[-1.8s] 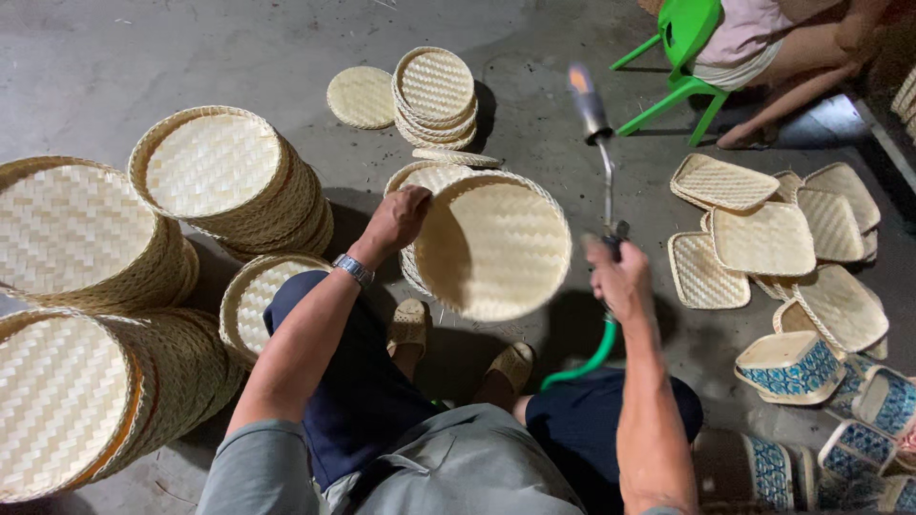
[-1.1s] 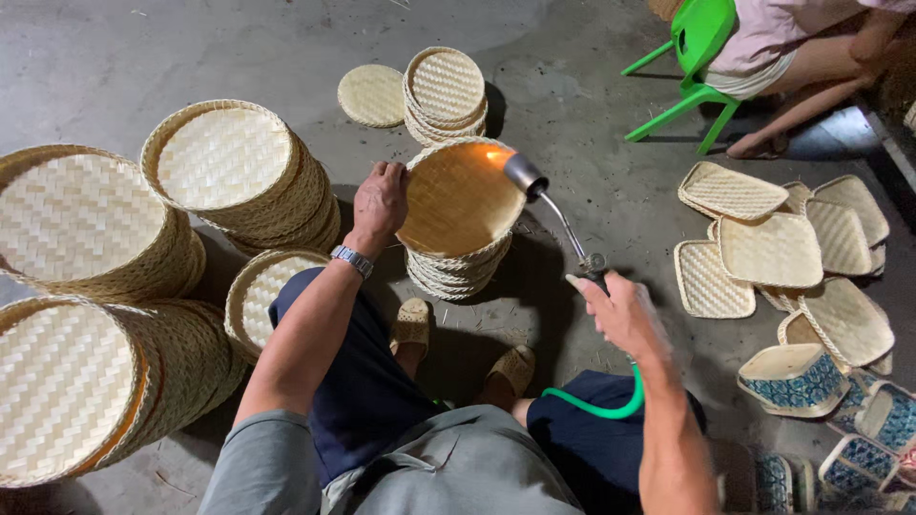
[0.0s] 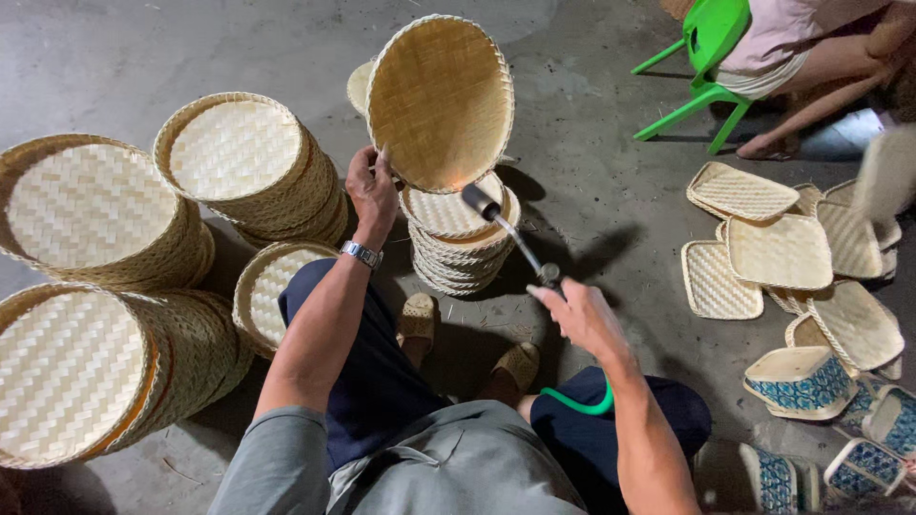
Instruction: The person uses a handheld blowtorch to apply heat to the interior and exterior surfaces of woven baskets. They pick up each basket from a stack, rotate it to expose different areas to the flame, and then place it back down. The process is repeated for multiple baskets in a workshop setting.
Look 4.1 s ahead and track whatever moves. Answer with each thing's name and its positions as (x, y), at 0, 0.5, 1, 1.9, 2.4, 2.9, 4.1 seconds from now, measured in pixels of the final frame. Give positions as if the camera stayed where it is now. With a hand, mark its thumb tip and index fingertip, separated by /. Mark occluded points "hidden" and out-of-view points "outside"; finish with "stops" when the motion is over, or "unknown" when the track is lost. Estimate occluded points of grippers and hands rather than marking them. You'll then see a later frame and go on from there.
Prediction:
blowtorch with green hose: (532, 257) (569, 225) (586, 204) (584, 190) (546, 204) (580, 221) (527, 223)
round woven bamboo basket: (439, 104) (447, 120) (458, 141) (464, 154) (473, 171) (468, 200) (468, 149)
left hand: (384, 151)/(381, 150) (388, 155)/(384, 152) (396, 159)/(389, 155) (404, 161)/(397, 159) (412, 176)/(405, 155) (447, 230)/(438, 204) (414, 149)/(412, 160)
right hand: (540, 286)/(553, 302) (570, 251)/(584, 274) (582, 238)/(595, 265) (580, 224)/(586, 252) (546, 237)/(553, 262) (574, 257)/(577, 279) (550, 270)/(565, 279)

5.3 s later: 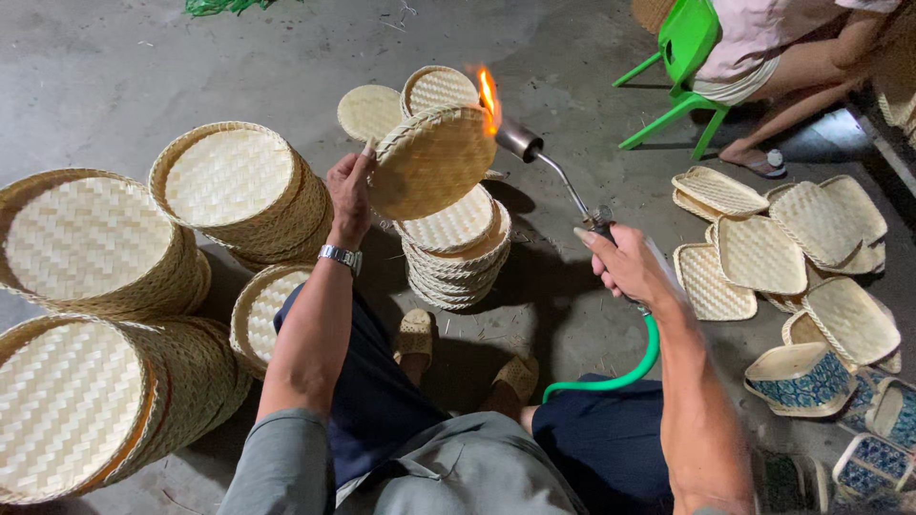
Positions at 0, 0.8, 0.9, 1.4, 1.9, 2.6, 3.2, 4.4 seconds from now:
blowtorch with green hose: (578, 202) (580, 215) (581, 226) (542, 214) (512, 237) (529, 266) (552, 258) (544, 197)
round woven bamboo basket: (431, 163) (427, 156) (427, 148) (435, 146) (421, 135) (409, 125) (405, 128) (443, 166)
left hand: (368, 152)/(373, 168) (347, 154)/(352, 164) (343, 149)/(350, 155) (357, 156)/(370, 149) (346, 155)/(363, 141) (330, 156)/(329, 143) (323, 155)/(328, 139) (385, 164)/(394, 163)
right hand: (585, 236)/(598, 263) (586, 250)/(599, 279) (590, 264)/(603, 293) (552, 249)/(565, 273) (534, 277)/(539, 291) (545, 300)/(556, 317) (564, 296)/(576, 320) (556, 236)/(570, 259)

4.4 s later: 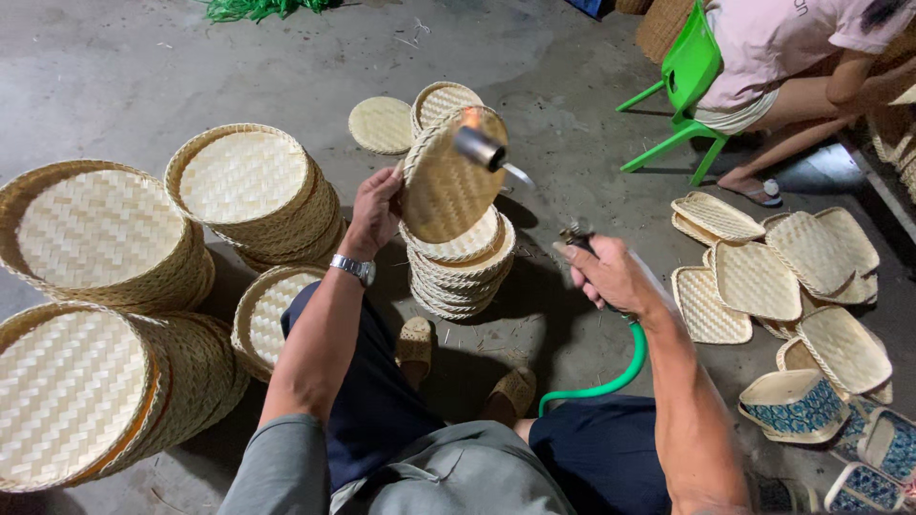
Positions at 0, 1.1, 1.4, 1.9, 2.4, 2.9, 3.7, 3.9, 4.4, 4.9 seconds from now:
blowtorch with green hose: (554, 210) (528, 258) (550, 256) (529, 233) (571, 210) (579, 238) (588, 234) (588, 227) stops
round woven bamboo basket: (454, 176) (401, 153) (411, 159) (445, 192) (443, 194) (449, 180) (345, 225) (339, 267) (311, 315) (310, 314)
left hand: (397, 172)/(406, 170) (355, 163)/(364, 152) (353, 163)/(364, 151) (406, 176)/(415, 175) (395, 178)/(398, 187) (393, 170)/(399, 175) (366, 282)/(371, 273) (370, 323)/(368, 313) (336, 355)/(318, 339) (288, 344)/(270, 346)
right hand: (565, 248)/(577, 272) (545, 291)/(567, 314) (563, 283)/(584, 311) (559, 268)/(564, 283) (584, 241)/(600, 269) (583, 271)/(592, 293) (595, 274)/(601, 297) (595, 270)/(604, 294) stops

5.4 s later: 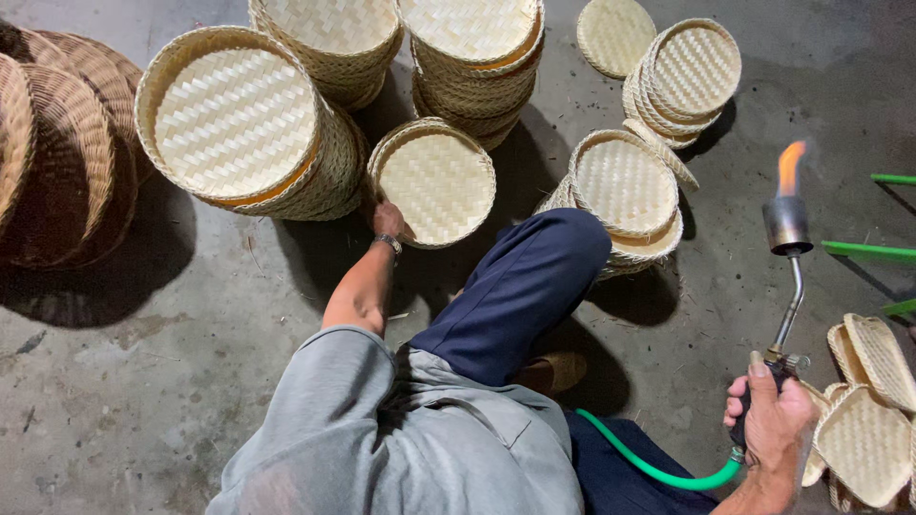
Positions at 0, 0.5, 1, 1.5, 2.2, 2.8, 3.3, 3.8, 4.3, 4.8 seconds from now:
blowtorch with green hose: (790, 315) (778, 322) (716, 306) (803, 277) (780, 273) (762, 269) (802, 263) (796, 281) (788, 318) (805, 315)
round woven bamboo basket: (434, 186) (439, 184) (415, 179) stops
round woven bamboo basket: (661, 152) (661, 152) (661, 152) (661, 152) (641, 132) (735, 115) (727, 170) (727, 176) (724, 151) (737, 153)
left hand: (397, 189)/(395, 191) (398, 182)/(386, 195) (555, 81)/(551, 58) (625, 155)/(621, 139) (650, 159)/(650, 151) (711, 78)/(698, 81) (677, 117)/(668, 129) (678, 125)/(675, 123) (660, 110)/(663, 110) (666, 110)/(670, 114)
right hand: (756, 363)/(745, 383) (747, 362)/(734, 383) (702, 335)/(704, 358) (773, 299)/(761, 319) (749, 301)/(738, 303) (741, 296)/(724, 314) (766, 306)/(743, 328) (761, 326)/(740, 343) (752, 352)/(730, 370) (769, 346)/(743, 370)

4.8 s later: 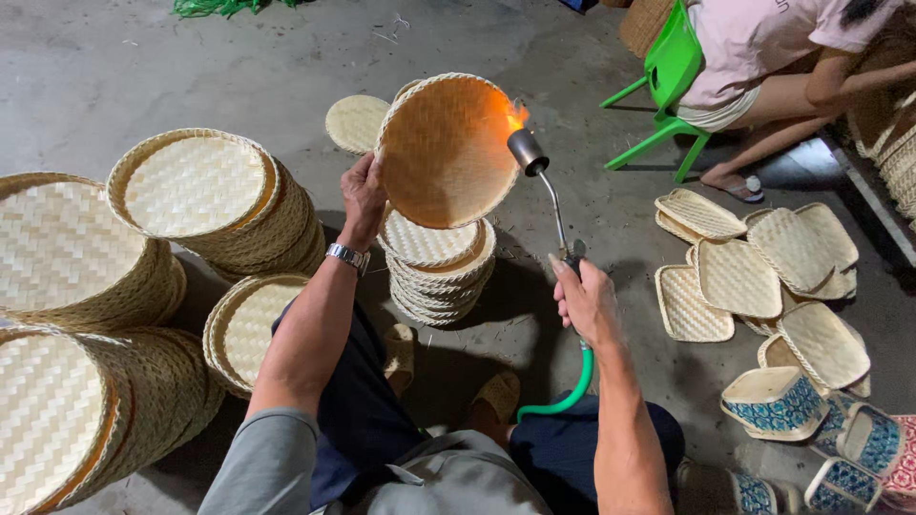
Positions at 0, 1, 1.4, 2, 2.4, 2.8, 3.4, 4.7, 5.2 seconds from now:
blowtorch with green hose: (558, 226) (555, 250) (540, 250) (531, 240) (542, 213) (580, 221) (643, 222) (522, 246) (512, 272)
round woven bamboo basket: (448, 152) (428, 132) (430, 126) (434, 130) (456, 147) (477, 177) (534, 230) (477, 200) (440, 153)
left hand: (381, 155)/(390, 154) (350, 144)/(363, 140) (355, 146)/(367, 141) (368, 158)/(377, 154) (399, 183)/(396, 171) (458, 242)/(452, 228) (442, 235)/(459, 228) (421, 228)/(423, 212) (390, 204)/(387, 190)
right hand: (555, 263)/(560, 289) (556, 285)/(557, 304) (544, 287)/(547, 309) (528, 272)/(531, 292) (521, 254)/(528, 271) (535, 245)/(540, 260) (600, 263)/(609, 268) (534, 285)/(537, 310) (526, 313)/(531, 327)

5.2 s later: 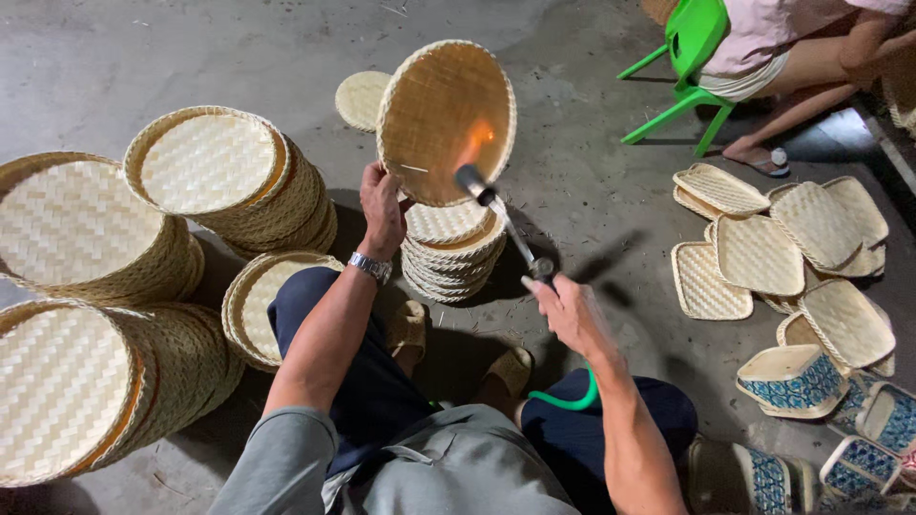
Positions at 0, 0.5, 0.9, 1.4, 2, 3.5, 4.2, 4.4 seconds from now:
blowtorch with green hose: (520, 243) (542, 232) (553, 232) (564, 233) (550, 233) (544, 253) (505, 232) (512, 217)
round woven bamboo basket: (447, 123) (428, 112) (433, 120) (438, 130) (431, 154) (394, 171) (400, 185) (409, 181)
left hand: (398, 177)/(395, 163) (382, 176)/(377, 162) (384, 175)/(379, 162) (373, 148)/(376, 142) (367, 154)/(374, 153) (410, 158)/(427, 137) (384, 160)/(392, 162) (383, 156)/(387, 169)
right hand: (532, 284)/(538, 298) (542, 271)/(557, 286) (561, 257)/(575, 279) (570, 261)/(584, 285) (560, 260)/(571, 286) (559, 284)/(568, 311) (519, 262)/(525, 285) (519, 245)/(525, 271)

